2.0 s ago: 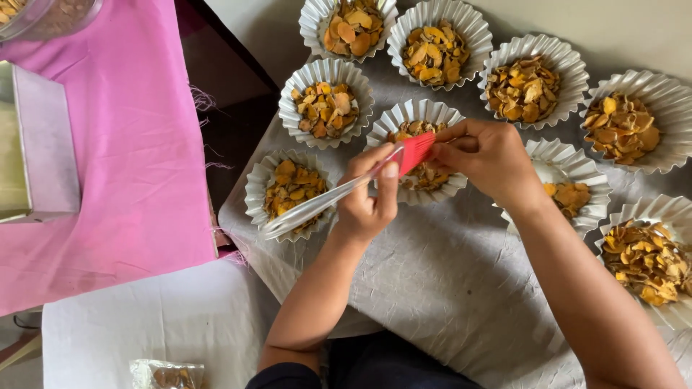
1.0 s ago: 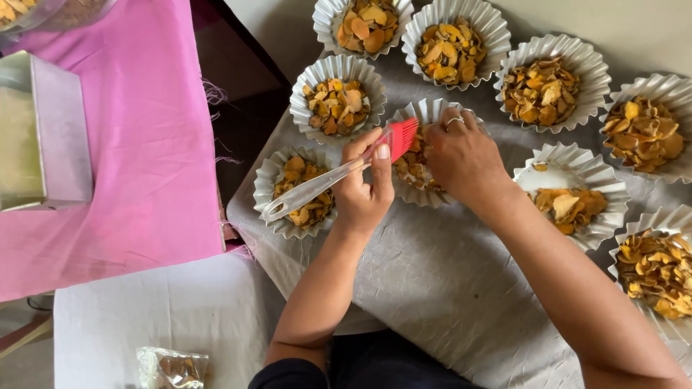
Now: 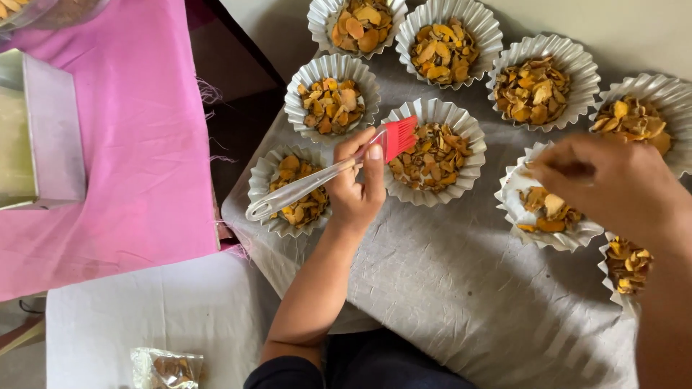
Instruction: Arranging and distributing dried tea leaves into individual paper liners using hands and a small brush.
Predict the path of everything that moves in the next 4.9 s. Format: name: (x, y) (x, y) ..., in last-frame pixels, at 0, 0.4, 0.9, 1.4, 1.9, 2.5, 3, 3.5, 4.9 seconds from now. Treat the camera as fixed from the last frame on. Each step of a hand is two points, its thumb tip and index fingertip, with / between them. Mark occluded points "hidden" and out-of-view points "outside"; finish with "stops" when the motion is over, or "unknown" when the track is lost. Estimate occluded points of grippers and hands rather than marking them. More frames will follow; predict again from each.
red silicone brush with clear handle: (335, 171) (332, 177) (327, 174) (359, 181) (346, 175) (346, 176) (364, 187) (354, 175) (356, 182)
left hand: (378, 154)/(372, 133) (368, 151)/(362, 130) (363, 148)/(358, 128) (397, 164)/(396, 144) (385, 157)/(379, 135) (385, 154)/(382, 132) (413, 169)/(410, 147) (396, 158)/(389, 136) (392, 164)/(391, 143)
right hand: (538, 174)/(539, 171) (441, 171)/(438, 152) (413, 152)/(411, 138) (432, 143)/(427, 134) (530, 192)/(547, 166) (427, 163)/(433, 160) (440, 146)/(437, 118) (542, 181)/(535, 145) (465, 139)/(463, 133)

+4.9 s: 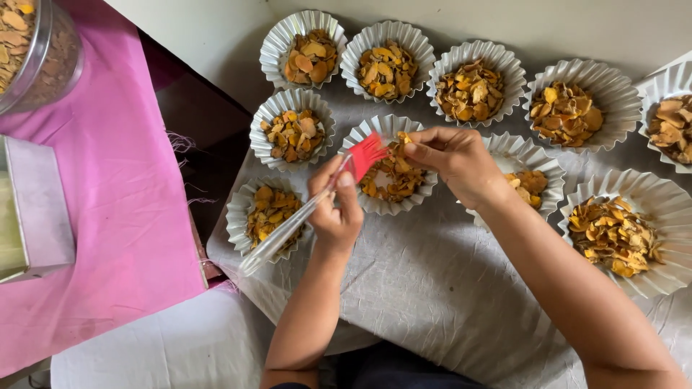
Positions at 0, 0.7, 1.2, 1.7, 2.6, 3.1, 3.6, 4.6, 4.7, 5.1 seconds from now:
red silicone brush with clear handle: (316, 201) (312, 200) (308, 203) (317, 199) (299, 195) (299, 196) (312, 201) stops
left hand: (346, 179)/(342, 161) (346, 179)/(336, 159) (335, 173)/(329, 154) (350, 174)/(342, 155) (330, 173)/(321, 154) (329, 169)/(320, 151) (347, 177)/(339, 159) (346, 172)/(340, 155) (344, 172)/(339, 154) (351, 172)/(345, 154)
right hand: (408, 146)/(407, 141) (505, 218)/(508, 174) (400, 182)/(402, 171) (382, 149)/(378, 135) (480, 171)/(479, 146) (385, 169)/(391, 162) (397, 152)/(396, 142) (391, 186)/(396, 162) (385, 197)/(394, 167) (406, 179)/(404, 165)

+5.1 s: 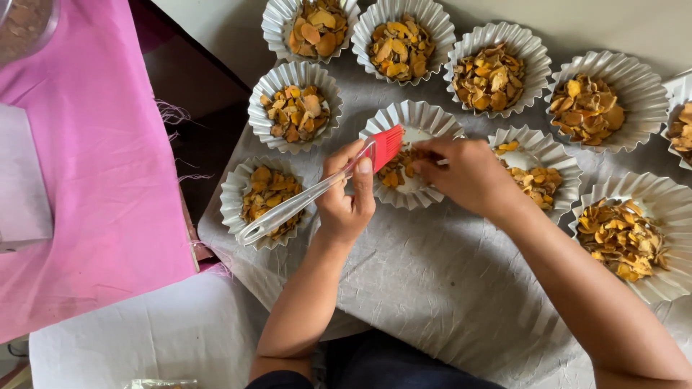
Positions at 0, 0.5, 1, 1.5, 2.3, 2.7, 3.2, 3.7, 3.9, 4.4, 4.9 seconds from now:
red silicone brush with clear handle: (322, 186) (344, 187) (339, 186) (394, 193) (424, 209) (470, 220) (382, 177) (389, 183) (407, 189) (409, 200) (393, 203)
small fluted silver cup: (411, 155) (411, 155) (411, 155) (411, 151) (441, 166) (487, 176) stops
small fluted silver cup: (530, 176) (530, 176) (530, 176) (530, 176) (566, 204) (604, 212) stops
large fluted silver cup: (634, 237) (634, 237) (634, 237) (659, 248) outside stops
left hand: (364, 159)/(359, 139) (386, 168)/(381, 150) (382, 169)/(376, 148) (432, 185)/(430, 155) (463, 207)/(463, 177) (510, 219)/(512, 191) (424, 166)/(425, 138) (433, 177)/(436, 152) (445, 180)/(449, 161) (451, 186)/(455, 167) (437, 190)/(436, 166)
right hand: (418, 168)/(416, 153) (431, 137)/(422, 130) (523, 198)/(521, 158) (622, 296)/(649, 282) (561, 262)/(575, 241) (603, 273)/(619, 254) (453, 197)/(471, 166) (492, 176)/(493, 158) (506, 176)/(507, 158) (500, 181)/(498, 164) (496, 180)/(487, 172)

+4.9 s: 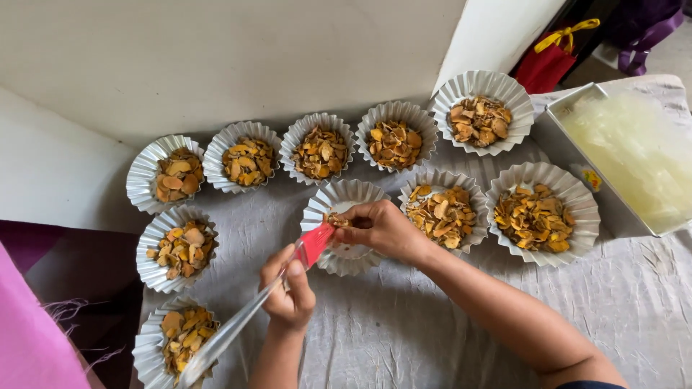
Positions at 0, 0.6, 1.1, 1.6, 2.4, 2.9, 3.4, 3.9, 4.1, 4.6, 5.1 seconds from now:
red silicone brush with clear handle: (264, 297) (269, 290) (259, 292) (262, 298) (262, 288) (266, 283) (257, 277) (253, 272) (250, 272) (250, 280) (284, 280)
left hand: (295, 268)/(288, 249) (301, 260)/(301, 242) (285, 262)/(281, 244) (297, 263)/(294, 244) (298, 260)/(296, 245) (298, 261)/(294, 242) (281, 250)/(271, 228) (278, 247)/(267, 224) (275, 247)/(264, 225) (278, 254)/(268, 232) (311, 258)/(307, 240)
right hand: (338, 236)/(331, 233) (432, 210)/(430, 192) (338, 256)/(332, 228) (337, 230)/(335, 226) (356, 230)/(352, 217) (431, 222)/(424, 199) (361, 245)/(352, 233) (349, 236)/(339, 215) (334, 238)/(327, 223) (331, 237)/(327, 232) (335, 220)/(330, 216)

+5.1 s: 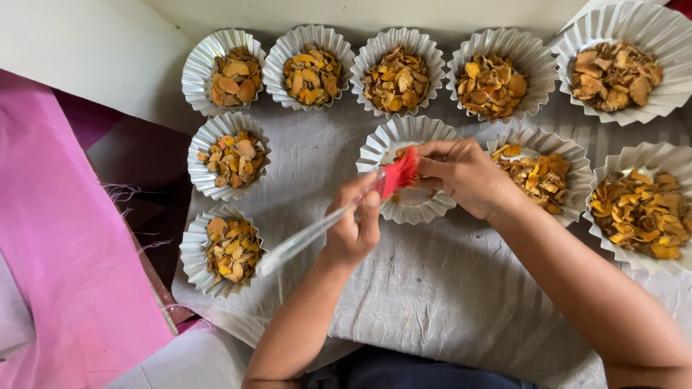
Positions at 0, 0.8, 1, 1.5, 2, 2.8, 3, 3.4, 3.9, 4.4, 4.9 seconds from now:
red silicone brush with clear handle: (341, 214) (323, 204) (321, 202) (313, 199) (311, 196) (320, 219) (331, 217) (327, 209) (317, 200) stops
left hand: (374, 198)/(373, 177) (354, 183)/(349, 158) (352, 182)/(348, 157) (343, 180)/(339, 155) (343, 179)/(339, 155) (357, 200)/(357, 177) (365, 200)/(366, 178) (363, 195)/(361, 171) (348, 179)/(343, 152) stops
right hand: (412, 162)/(405, 157) (446, 190)/(448, 177) (434, 190)/(426, 188) (420, 193)/(418, 183) (394, 200)/(387, 175) (420, 160)/(416, 154) (443, 161)/(440, 157) (543, 183)/(539, 153) (414, 180)/(408, 176) (396, 189)/(396, 179) (395, 185)/(394, 187)

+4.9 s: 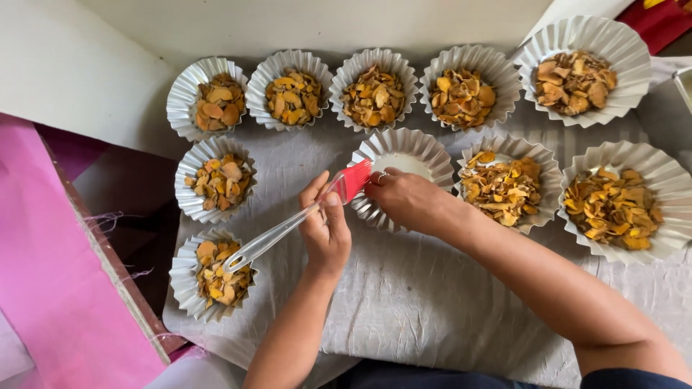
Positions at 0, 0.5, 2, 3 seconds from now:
red silicone brush with clear handle: (301, 216) (307, 226) (420, 80) (420, 80)
left hand: (330, 196)/(324, 173) (339, 205)/(339, 185) (420, 131)/(399, 115) (444, 245)/(461, 221)
right hand: (379, 197)/(378, 200) (416, 187)/(414, 175) (528, 279)/(524, 251) (656, 247)/(687, 248)

